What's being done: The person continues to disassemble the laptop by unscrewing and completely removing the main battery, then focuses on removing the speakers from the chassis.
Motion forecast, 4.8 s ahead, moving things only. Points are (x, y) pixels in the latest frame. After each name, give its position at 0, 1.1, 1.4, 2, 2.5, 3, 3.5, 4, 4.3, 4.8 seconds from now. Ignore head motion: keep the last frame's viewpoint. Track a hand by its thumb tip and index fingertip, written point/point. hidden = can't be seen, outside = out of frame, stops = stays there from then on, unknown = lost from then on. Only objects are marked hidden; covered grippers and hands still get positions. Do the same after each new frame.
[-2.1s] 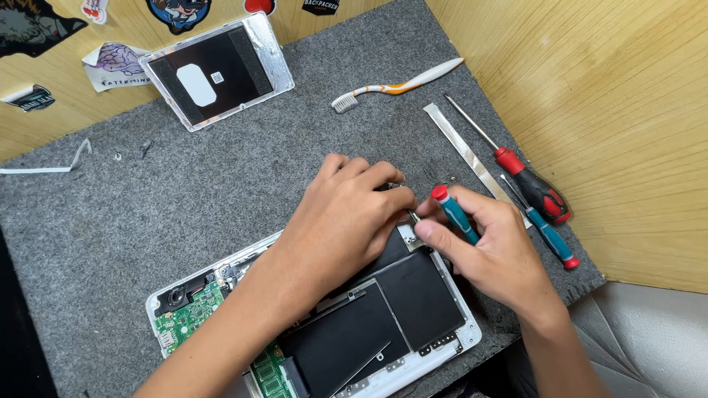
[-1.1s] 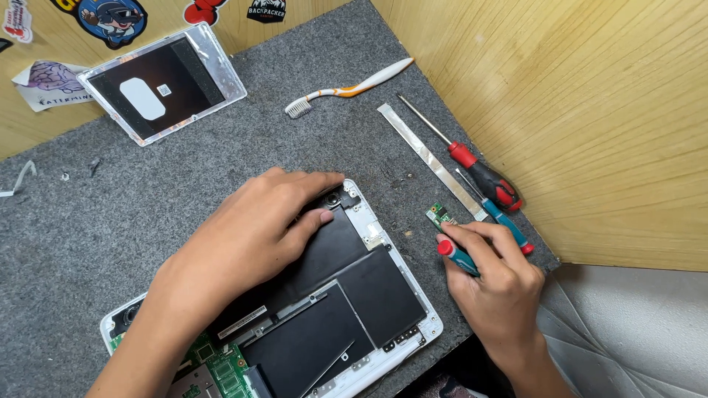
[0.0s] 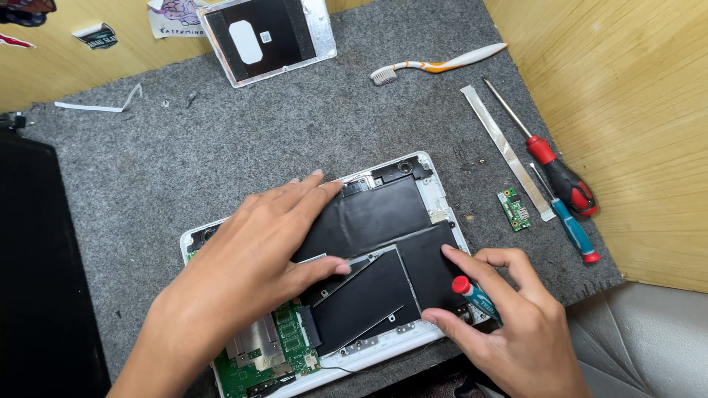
teal precision screwdriver with red cap: (479, 301) (476, 223) (422, 213) (389, 226) (396, 218) (397, 232) (400, 247) (394, 235) (374, 261) (379, 263)
left hand: (346, 271)/(340, 182) (308, 292)/(296, 293) (310, 291)/(297, 286) (322, 234)/(324, 210) (354, 208)/(390, 174) (392, 230)/(405, 217) (385, 237)/(401, 236) (390, 250)/(412, 188) (410, 246)/(393, 246) (424, 273)/(382, 262)
right hand: (429, 312)/(451, 250) (456, 231)/(456, 211) (411, 225)/(423, 210) (372, 230)/(382, 213) (375, 226)/(389, 217) (378, 244)/(396, 240) (388, 253)/(407, 260) (393, 244)/(440, 254) (372, 269)/(397, 248) (394, 280)/(384, 243)

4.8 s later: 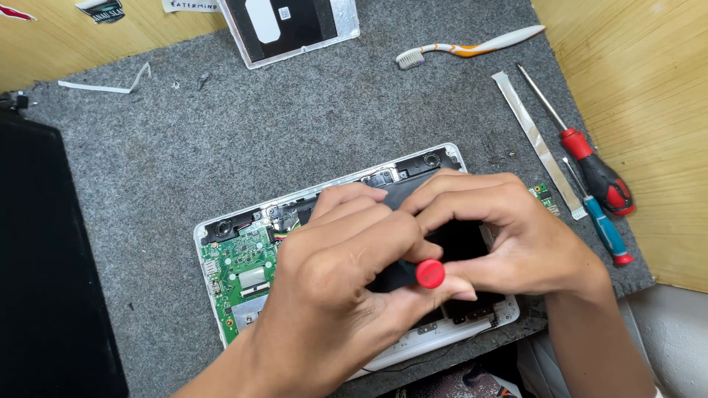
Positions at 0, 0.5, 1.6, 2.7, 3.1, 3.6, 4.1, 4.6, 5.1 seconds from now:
teal precision screwdriver with red cap: (414, 272) (407, 271) (452, 252) (416, 270) (410, 267) (433, 230) (410, 225) (443, 213) (517, 160)
left hand: (472, 289)/(422, 273) (445, 262)/(444, 248) (421, 268)/(481, 230) (494, 323)/(444, 259) (446, 247)/(453, 248) (436, 262)/(461, 211) (383, 245)/(398, 233) (414, 296)/(412, 260) (372, 369)/(375, 365)
right hand: (430, 291)/(414, 246) (426, 296)/(412, 263) (439, 255)/(414, 191) (406, 266)/(443, 262) (422, 275)/(427, 202) (436, 246)/(456, 185) (407, 248)/(404, 213) (437, 241)/(445, 191) (530, 160)/(514, 136)

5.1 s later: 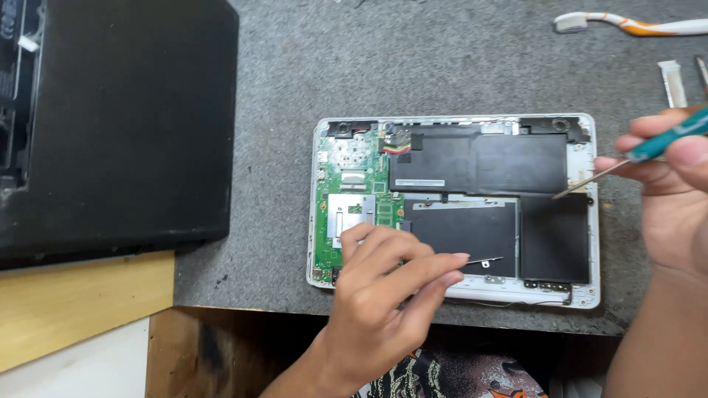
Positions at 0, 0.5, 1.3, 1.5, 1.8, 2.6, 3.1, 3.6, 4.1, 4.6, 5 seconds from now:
teal precision screwdriver with red cap: (655, 146) outside (665, 139) (655, 142) (686, 124) (492, 180) (492, 191) (477, 183) (463, 175) (467, 167) (458, 192)
left hand: (451, 269)/(457, 263) (281, 255)/(283, 250) (240, 253)/(252, 235) (251, 239)/(257, 226) (252, 240)/(255, 222) (354, 169)/(365, 163) (463, 147)/(501, 157) (500, 162)/(509, 136) (476, 172)/(491, 131) (460, 165)/(495, 118) (503, 191)/(504, 147)
right hand: (671, 147)/(661, 121) outside unknown

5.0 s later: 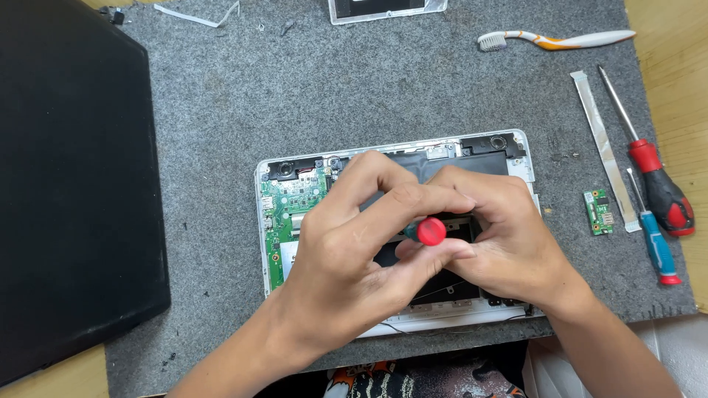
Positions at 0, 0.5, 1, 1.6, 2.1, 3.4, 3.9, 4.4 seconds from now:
teal precision screwdriver with red cap: (419, 231) (397, 228) (415, 301) (405, 300) (429, 284) (428, 231) (427, 231) (429, 223)
left hand: (468, 241)/(463, 198) (470, 243)/(391, 239) (416, 197)/(433, 186) (347, 217)/(354, 209) (328, 244)/(336, 230) (370, 251)/(333, 207) (369, 236)/(338, 242) (371, 237)/(346, 246)
right hand: (404, 241)/(441, 237) (416, 229)/(408, 227) (423, 228)/(418, 230) (423, 339)/(414, 335) (458, 323)/(444, 313) (469, 236)/(445, 220) (452, 247)/(438, 224) (461, 234)/(444, 213)

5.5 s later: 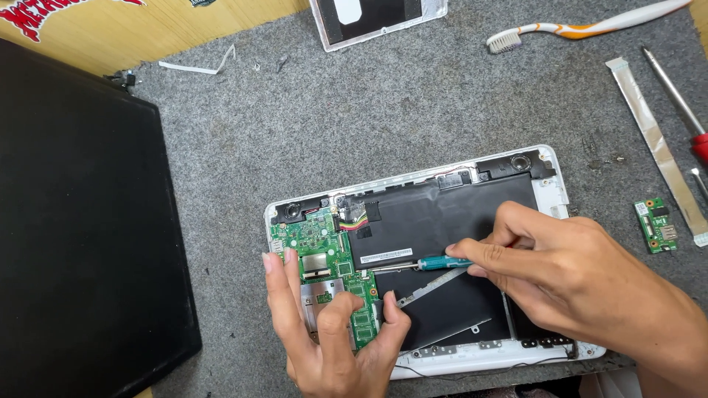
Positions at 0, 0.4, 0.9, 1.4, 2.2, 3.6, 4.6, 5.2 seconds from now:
teal precision screwdriver with red cap: (438, 263) (441, 261) (475, 298) (507, 300) (625, 263) (530, 111) (533, 127) (512, 149)
left hand: (382, 286)/(355, 307) (385, 288)/(354, 294) (367, 266)/(355, 215) (364, 261)/(339, 238) (398, 273)/(377, 198) (524, 127)/(580, 86) (519, 150)/(624, 82) (565, 147)/(518, 148)
right hand: (485, 267)/(452, 246) (483, 265)/(454, 244) (512, 316)/(496, 294) (538, 314)/(537, 291) (691, 301)/(672, 262) (502, 131)/(503, 123) (499, 155)/(491, 142) (517, 165)/(513, 177)

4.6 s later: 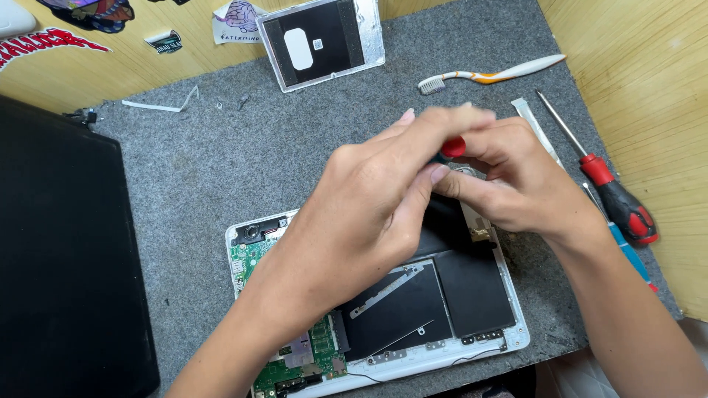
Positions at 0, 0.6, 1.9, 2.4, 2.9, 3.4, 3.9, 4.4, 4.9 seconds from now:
teal precision screwdriver with red cap: (445, 155) (431, 172) (409, 156) (418, 148) (418, 148) (434, 153) (415, 154) (427, 152) (419, 148)
left hand: (430, 172)/(488, 122) (465, 169)/(428, 171) (432, 146)/(391, 160) (421, 157)/(465, 106) (452, 152)/(420, 152) (423, 168)/(457, 134) (438, 153)/(413, 149) (421, 164)/(457, 144) (452, 151)/(421, 145)
right hand: (427, 178)/(422, 167) (441, 185)/(438, 195) (410, 173)/(407, 141) (403, 176)/(405, 163) (417, 166)/(430, 176) (413, 175)/(400, 166) (416, 164)/(428, 180) (413, 180)/(411, 173) (409, 173)/(448, 193)

